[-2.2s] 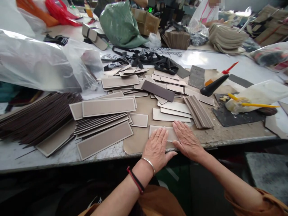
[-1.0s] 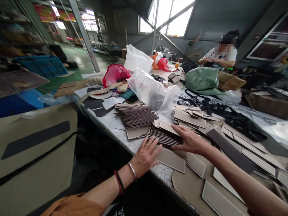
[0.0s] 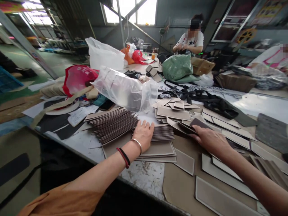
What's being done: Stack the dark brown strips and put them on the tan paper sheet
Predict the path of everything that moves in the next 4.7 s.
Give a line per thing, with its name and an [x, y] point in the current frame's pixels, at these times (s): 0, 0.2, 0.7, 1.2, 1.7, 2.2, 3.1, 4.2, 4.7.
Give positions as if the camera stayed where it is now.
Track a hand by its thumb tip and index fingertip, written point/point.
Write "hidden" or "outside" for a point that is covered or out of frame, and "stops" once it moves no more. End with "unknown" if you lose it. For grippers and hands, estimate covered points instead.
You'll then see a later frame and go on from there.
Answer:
stack of dark brown strips: [157, 133] [158, 128] [157, 134] [157, 132] [160, 150] [151, 148] [149, 149] [150, 154] [151, 155]
pair of beige-faced strips: [182, 127] [186, 128] [200, 139] [200, 139] [200, 139] [198, 140] [156, 180] hidden hidden
small bunch of beige-faced strips: [154, 151] [154, 151] [151, 153] [161, 140] hidden hidden hidden hidden hidden
left hand: [150, 140]/[153, 123] [152, 136]/[151, 126] [156, 144]/[150, 130] [154, 146]/[151, 128] [155, 164]/[153, 143] [150, 161]/[146, 140] [154, 159]/[145, 137] [141, 170]/[151, 141] [140, 172]/[151, 141]
right hand: [191, 134]/[192, 130] [193, 140]/[194, 132] [169, 161]/[166, 148] [168, 141]/[167, 140] [187, 140]/[174, 130] [196, 147]/[195, 140] [171, 175]/[167, 176] [174, 165]/[169, 152] [174, 167]/[170, 157]

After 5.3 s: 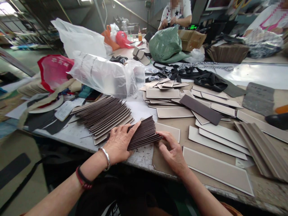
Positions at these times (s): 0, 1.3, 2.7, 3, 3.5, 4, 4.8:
left hand: [131, 150]/[139, 122] [131, 150]/[138, 122] [133, 150]/[143, 123] [138, 149]/[142, 122] [138, 147]/[143, 122] stops
right hand: [161, 142]/[156, 134] [161, 145]/[157, 136] [162, 140]/[161, 135] [161, 140]/[161, 132] [160, 141]/[159, 128] stops

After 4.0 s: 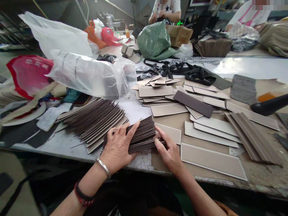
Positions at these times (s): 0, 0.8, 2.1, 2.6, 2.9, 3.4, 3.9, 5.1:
right hand: [157, 140]/[155, 127] [157, 142]/[156, 127] [156, 144]/[156, 128] [156, 144]/[156, 128] [156, 144]/[156, 129] [156, 144]/[156, 133] [160, 133]/[158, 123] [158, 132]/[154, 123]

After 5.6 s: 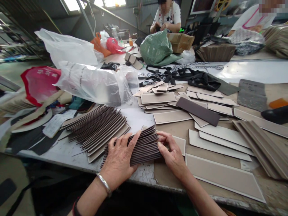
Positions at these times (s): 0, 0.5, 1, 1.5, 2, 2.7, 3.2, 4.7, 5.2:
stack of dark brown strips: [138, 147] [135, 154] [134, 156] [131, 159] [127, 160] [125, 161] [121, 174] [111, 179] outside
single beige and dark brown strip: [172, 116] [172, 116] [169, 117] [142, 111] [136, 136] hidden hidden hidden hidden
left hand: [136, 157]/[139, 132] [134, 159]/[139, 133] [135, 160]/[136, 135] [137, 163]/[134, 138] [137, 163]/[133, 137] [138, 162]/[133, 133] [133, 177]/[119, 140] [141, 178]/[125, 140] outside/[105, 157]
right hand: [160, 143]/[157, 134] [160, 144]/[156, 135] [175, 122]/[174, 116] [155, 112]/[154, 112] [140, 130]/[139, 131] [148, 156]/[144, 124] [154, 167]/[143, 137] unknown

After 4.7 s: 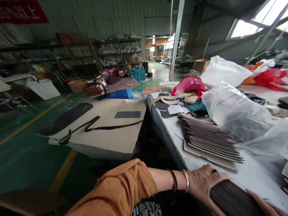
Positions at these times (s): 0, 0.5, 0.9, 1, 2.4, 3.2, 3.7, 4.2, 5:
stack of dark brown strips: [234, 199] [232, 206] [128, 127] [132, 130] [117, 116] [116, 119] [123, 116] stops
large stack of dark brown strips: [209, 139] [209, 139] [209, 139] [209, 139] [209, 139] [209, 139] [209, 139] [209, 139] [205, 130]
left hand: outside/[236, 181] outside/[250, 184] [145, 159]/[152, 122] [136, 145]/[141, 118] [115, 130]/[116, 126] [113, 122]/[114, 126] unknown

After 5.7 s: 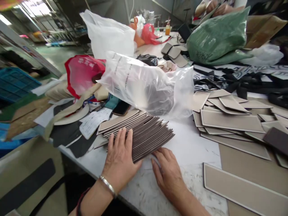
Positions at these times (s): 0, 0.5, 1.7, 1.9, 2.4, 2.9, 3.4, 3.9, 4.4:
large stack of dark brown strips: [140, 136] [140, 135] [145, 136] [145, 136] [146, 138] [146, 145] [145, 146] [171, 178] [168, 180]
left hand: [138, 155]/[131, 130] [138, 154]/[130, 130] [132, 152]/[130, 130] [132, 153]/[130, 132] [132, 153]/[130, 131] [131, 156]/[131, 133] [134, 157]/[134, 133] [159, 195]/[152, 152] [160, 200]/[150, 150]
right hand: [155, 160]/[150, 152] [153, 160]/[149, 152] [158, 148]/[166, 125] [157, 150]/[169, 123] [156, 154]/[165, 125] [156, 159]/[163, 134] [154, 159]/[161, 139] [194, 182]/[186, 146] [184, 160]/[181, 150]

